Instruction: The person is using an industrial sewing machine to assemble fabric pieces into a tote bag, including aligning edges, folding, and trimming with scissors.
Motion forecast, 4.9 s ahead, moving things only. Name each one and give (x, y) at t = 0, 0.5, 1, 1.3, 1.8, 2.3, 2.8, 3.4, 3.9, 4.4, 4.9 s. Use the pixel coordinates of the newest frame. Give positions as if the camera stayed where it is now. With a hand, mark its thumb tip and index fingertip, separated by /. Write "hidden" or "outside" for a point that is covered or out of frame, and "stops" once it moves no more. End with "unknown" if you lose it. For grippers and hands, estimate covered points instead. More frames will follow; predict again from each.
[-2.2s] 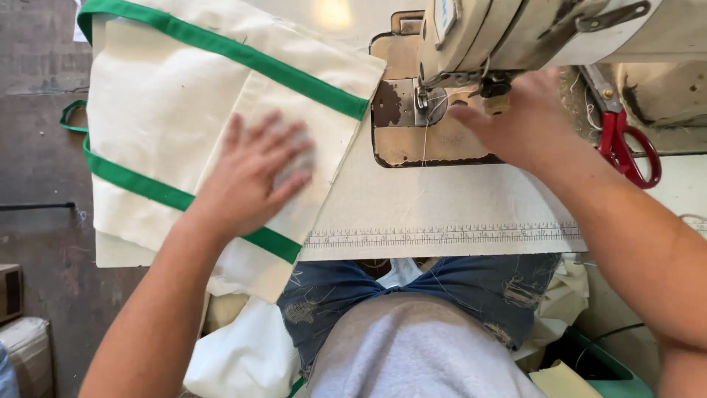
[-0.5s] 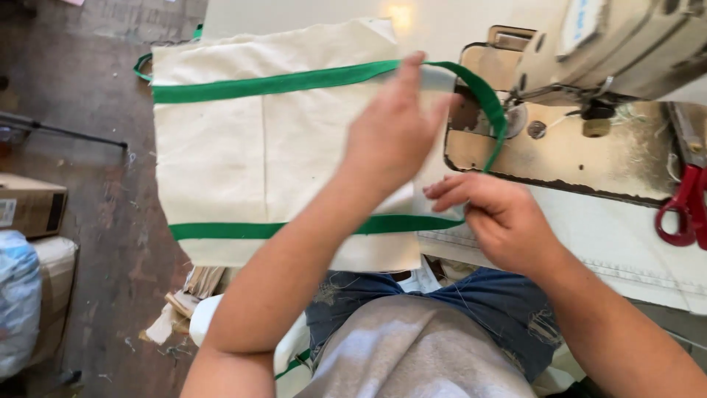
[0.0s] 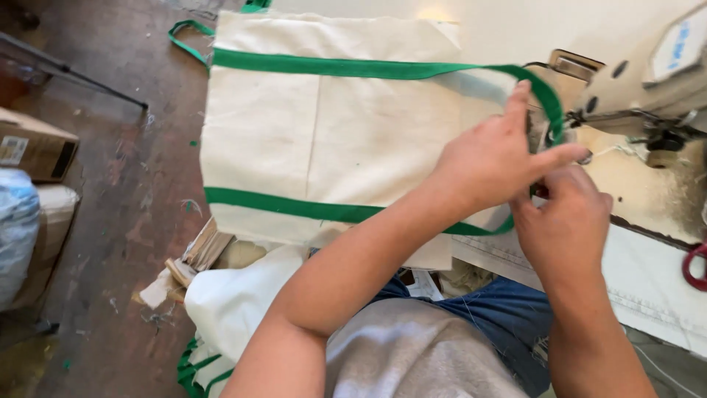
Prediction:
cream tote bag with green straps: (329, 138) (329, 141) (375, 163) (400, 178) (414, 171) (413, 172) (415, 166) (389, 181) (413, 197) (411, 178) (429, 160)
left hand: (582, 144)/(522, 75) (334, 119)/(315, 48) (482, 176)/(498, 131) (512, 216)/(522, 159) (526, 202)/(546, 147) (525, 210)/(548, 146) (537, 191)/(557, 129) (423, 162)/(398, 112) (478, 236)/(484, 173) (518, 260)/(537, 195) (528, 234)/(548, 169)
right hand: (516, 188)/(527, 202) (418, 153)/(427, 108) (444, 244)/(467, 195) (511, 215)/(527, 177) (523, 200)/(551, 150) (541, 167)/(557, 127) (580, 308)/(544, 295) (465, 304)/(451, 289) (468, 305)/(452, 301) (481, 310)/(477, 296) (512, 272)/(528, 238)

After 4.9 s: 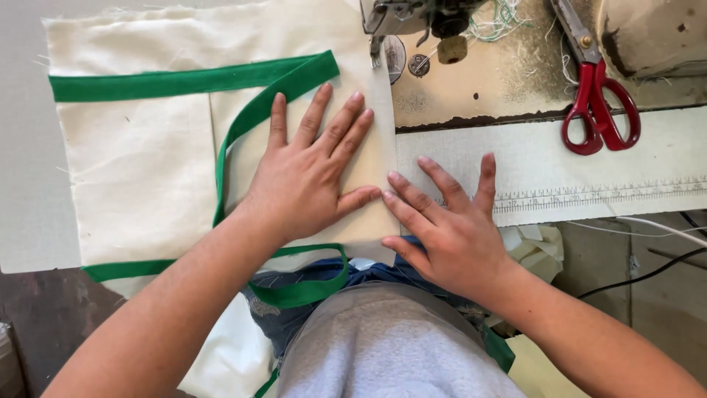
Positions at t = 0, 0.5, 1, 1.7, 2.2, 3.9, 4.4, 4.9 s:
cream tote bag with green straps: (226, 166) (217, 98) (220, 111) (219, 97) (216, 51) outside outside (50, 39)
left hand: (380, 192)/(370, 110) (375, 122)/(365, 40) (363, 236)/(346, 167) (378, 211)/(377, 138) (376, 171)/(371, 97) (368, 15)/outside (367, 20)/outside (262, 39)/outside
right hand: (379, 240)/(383, 196) (370, 183)/(374, 128) (409, 239)/(402, 229) (383, 260)/(385, 232) (379, 219)/(380, 190) unknown

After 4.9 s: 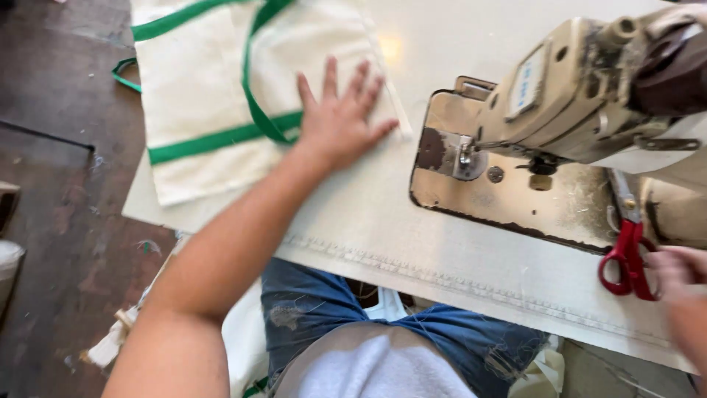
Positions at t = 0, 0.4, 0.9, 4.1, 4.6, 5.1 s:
cream tote bag with green straps: (260, 72) (234, 170) (220, 175) outside stops
red-handled scissors: (630, 232) (611, 247) (388, 266) hidden hidden hidden
white fabric piece: (243, 337) (243, 337) (243, 337) (243, 337) (197, 338) (205, 342)
left hand: (398, 118)/(381, 69) (372, 183)/(349, 137) (340, 181)/(313, 139) (268, 380)/(264, 389) (245, 345)/(235, 334) (255, 355)/(245, 350)
right hand: (629, 257)/(641, 245) (615, 272)/(605, 271) (417, 279)/(399, 309) unknown

